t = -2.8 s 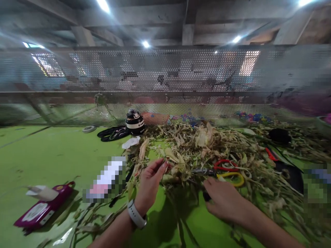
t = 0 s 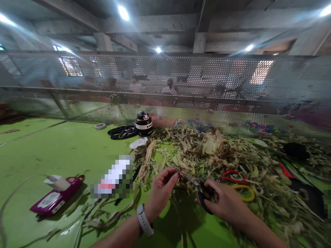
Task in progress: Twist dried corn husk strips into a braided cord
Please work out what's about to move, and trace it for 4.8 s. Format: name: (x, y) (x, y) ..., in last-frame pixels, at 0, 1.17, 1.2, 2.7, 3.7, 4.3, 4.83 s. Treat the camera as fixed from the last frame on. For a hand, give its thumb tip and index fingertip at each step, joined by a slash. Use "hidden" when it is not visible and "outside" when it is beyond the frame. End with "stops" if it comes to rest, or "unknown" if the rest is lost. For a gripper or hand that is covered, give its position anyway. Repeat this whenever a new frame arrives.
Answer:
black-handled scissors: (199, 187) (203, 187) (203, 187) (203, 195) (212, 183) hidden hidden
corn husk braid: (180, 176) (185, 180) (185, 180) (186, 182) (182, 170) (201, 184) (193, 181)
left hand: (179, 175)/(180, 171) (184, 180)/(184, 176) (184, 180)/(184, 176) (185, 182)/(186, 181) (177, 166)/(177, 178) (197, 190)/(196, 195) (185, 172)/(185, 175)
right hand: (200, 200)/(205, 195) (202, 195)/(210, 197) (202, 194)/(211, 197) (198, 204)/(209, 207) (218, 193)/(218, 183) (215, 182)/(206, 177) (202, 189)/(207, 198)

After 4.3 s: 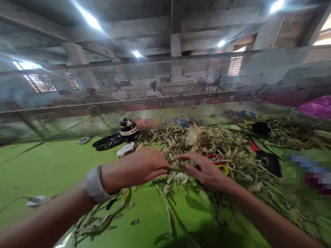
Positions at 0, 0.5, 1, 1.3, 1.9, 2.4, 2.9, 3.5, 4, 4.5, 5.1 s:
corn husk braid: (174, 168) (170, 168) (174, 173) (172, 176) (171, 169) (171, 173) (173, 171) (172, 167) (176, 165) stops
left hand: (169, 172)/(170, 178) (161, 162)/(163, 165) (171, 180)/(177, 178) (168, 183)/(171, 174) (171, 177)/(174, 177) (172, 168)/(174, 167) (172, 167)/(172, 173) (176, 168)/(175, 176) (179, 170)/(179, 181) (178, 167)/(176, 179) (178, 168)/(178, 177)
right hand: (184, 164)/(181, 163) (177, 172)/(184, 179) (177, 171)/(177, 172) (178, 178)/(176, 175) (172, 169)/(177, 169) (172, 180)/(176, 171) (177, 175)/(178, 175) (185, 161)/(186, 165) (180, 161)/(178, 163) (180, 161)/(180, 165) (180, 160)/(183, 166)

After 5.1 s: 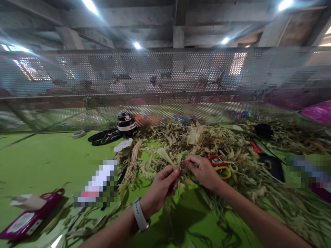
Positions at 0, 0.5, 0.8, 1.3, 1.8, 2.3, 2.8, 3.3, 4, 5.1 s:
corn husk braid: (179, 167) (173, 168) (172, 167) (174, 168) (179, 167) (180, 173) (181, 168) (181, 165) (179, 168) (177, 165)
left hand: (182, 170)/(180, 180) (175, 158)/(178, 159) (174, 158)/(177, 162) (171, 179)/(177, 160) (179, 167)/(183, 168) (185, 177)/(189, 178) (183, 170)/(182, 178) (180, 166)/(179, 172) (182, 169)/(180, 176) (179, 165)/(175, 171)
right hand: (184, 161)/(185, 168) (180, 172)/(181, 173) (173, 174)/(176, 176) (179, 174)/(178, 177) (184, 166)/(184, 169) (187, 160)/(186, 161) (187, 158)/(187, 161) (187, 156)/(186, 161) (182, 168)/(184, 170) (183, 169)/(180, 165)

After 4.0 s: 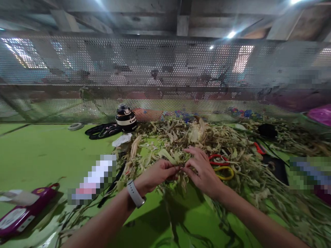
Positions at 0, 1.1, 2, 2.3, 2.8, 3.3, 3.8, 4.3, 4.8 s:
left hand: (185, 169)/(182, 176) (181, 164)/(177, 171) (181, 163)/(183, 164) (183, 165)/(185, 166) (182, 169)/(184, 168) (181, 165)/(181, 162) (181, 171)/(182, 169) (179, 165)/(179, 158) (181, 166)/(181, 171)
right hand: (184, 168)/(187, 169) (186, 169)/(181, 164) (186, 168)/(182, 169) (185, 167)/(182, 170) (186, 168)/(185, 169) (185, 169)/(184, 165) (185, 170)/(182, 169) (187, 167)/(185, 170) (185, 172)/(181, 172)

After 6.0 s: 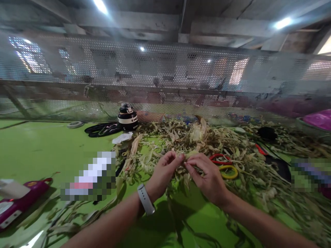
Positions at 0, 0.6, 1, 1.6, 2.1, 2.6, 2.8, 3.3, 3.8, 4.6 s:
left hand: (184, 156)/(180, 162) (186, 159)/(183, 166) (184, 160)/(183, 163) (188, 162)/(184, 168) (182, 158)/(180, 163) (184, 158)/(180, 162) (183, 158)/(181, 162) (184, 158)/(180, 163) (187, 164)/(184, 169) (190, 170)/(188, 172)
right hand: (189, 165)/(185, 167) (190, 163)/(185, 165) (190, 163)/(187, 163) (190, 160)/(190, 162) (191, 158)/(193, 149) (192, 155)/(193, 160) (193, 158)/(190, 155) (192, 165)/(188, 162) (192, 157)/(189, 158) (187, 159)/(187, 161)

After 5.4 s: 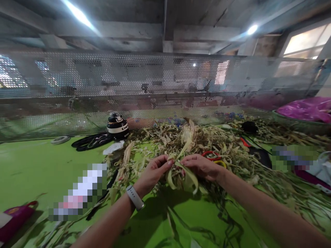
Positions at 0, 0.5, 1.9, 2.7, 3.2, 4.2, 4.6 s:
corn husk braid: (177, 163) (177, 165) (177, 166) (176, 165) (177, 165) (170, 162) (177, 162)
left hand: (174, 163)/(173, 165) (176, 165)/(173, 168) (177, 164)/(173, 162) (178, 163)/(174, 162) (180, 164)/(177, 164) (169, 157)/(164, 157) (177, 163)/(171, 163)
right hand: (183, 165)/(181, 167) (184, 168)/(181, 170) (179, 170)/(179, 168) (175, 168)/(181, 168) (174, 171)/(181, 170) (181, 162)/(178, 160) (180, 162)/(178, 166)

